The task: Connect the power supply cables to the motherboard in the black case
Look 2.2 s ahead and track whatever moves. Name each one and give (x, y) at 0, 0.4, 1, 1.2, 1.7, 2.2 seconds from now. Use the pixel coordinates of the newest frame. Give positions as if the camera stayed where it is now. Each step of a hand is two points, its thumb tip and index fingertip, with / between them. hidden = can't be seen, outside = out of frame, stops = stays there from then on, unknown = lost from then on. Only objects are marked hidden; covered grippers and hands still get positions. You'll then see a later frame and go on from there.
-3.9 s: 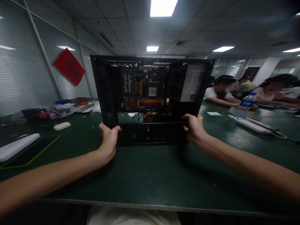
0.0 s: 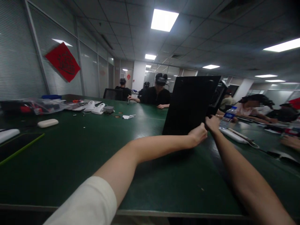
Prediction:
black computer case: (195, 106) (190, 107) (172, 106) (162, 107) (141, 105) (143, 102)
left hand: (200, 137)/(204, 141) (187, 134)/(185, 134) (143, 129)/(146, 124) (129, 128)/(132, 123) (106, 128)/(108, 123) (124, 130)/(121, 126)

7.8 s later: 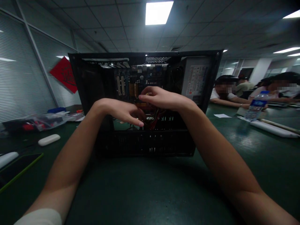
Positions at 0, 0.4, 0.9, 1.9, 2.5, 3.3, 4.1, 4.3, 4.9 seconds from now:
multicolored power cable bundle with connector: (150, 112) (147, 111) (145, 118) (162, 123) (158, 121) (171, 112) (173, 117) (173, 116) (170, 117)
left hand: (143, 127)/(146, 122) (140, 127)/(139, 123) (130, 126)/(129, 129) (145, 141)/(173, 130) (152, 143)/(171, 127) (165, 125)/(154, 118) (138, 144)/(143, 145) (149, 139)/(158, 134) (148, 132)/(149, 134)
right hand: (138, 99)/(140, 100) (141, 89)/(141, 88) (138, 104)/(136, 105) (162, 142)/(170, 142) (156, 150)/(167, 143) (165, 114)/(166, 120) (175, 119)/(179, 123) (174, 120)/(177, 123) (175, 119)/(180, 121)

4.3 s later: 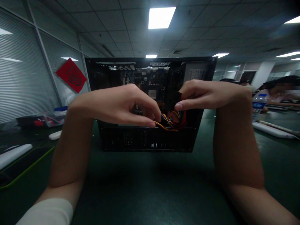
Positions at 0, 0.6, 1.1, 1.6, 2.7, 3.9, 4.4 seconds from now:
multicolored power cable bundle with connector: (173, 116) (171, 116) (172, 112) (169, 113) (162, 111) stops
left hand: (153, 128)/(161, 125) (152, 123)/(153, 126) (163, 114)/(154, 110) (162, 114)/(175, 99) (156, 110)/(158, 95) (155, 112)/(168, 94) (155, 110)/(168, 91)
right hand: (174, 113)/(177, 118) (175, 112)/(179, 117) (172, 113)/(174, 118) (167, 114)/(171, 118) (155, 118)/(156, 115) (159, 111)/(166, 113) (155, 111)/(163, 110)

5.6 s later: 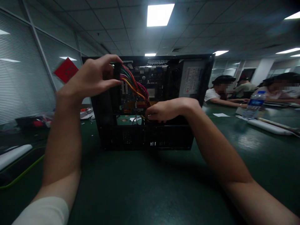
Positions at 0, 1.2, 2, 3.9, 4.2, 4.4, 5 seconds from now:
multicolored power cable bundle with connector: (135, 86) (159, 112) (173, 110) (191, 111) (190, 110) (189, 110) (177, 112)
right hand: (150, 119)/(150, 122) (162, 106)/(162, 103) (175, 102)/(173, 94) unknown

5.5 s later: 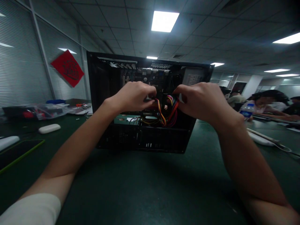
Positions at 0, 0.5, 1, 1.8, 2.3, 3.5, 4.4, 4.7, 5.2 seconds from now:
multicolored power cable bundle with connector: (166, 109) (164, 110) (150, 107) (147, 119) stops
left hand: (153, 102)/(153, 98) (157, 99)/(160, 95) (148, 94)/(153, 91) (141, 115)/(146, 115) (144, 116)/(150, 114) (142, 115)/(146, 115) (142, 117)/(147, 116) stops
right hand: (175, 100)/(174, 95) (169, 100)/(169, 97) (151, 103)/(150, 102) (154, 117)/(155, 118) (152, 117)/(154, 117) stops

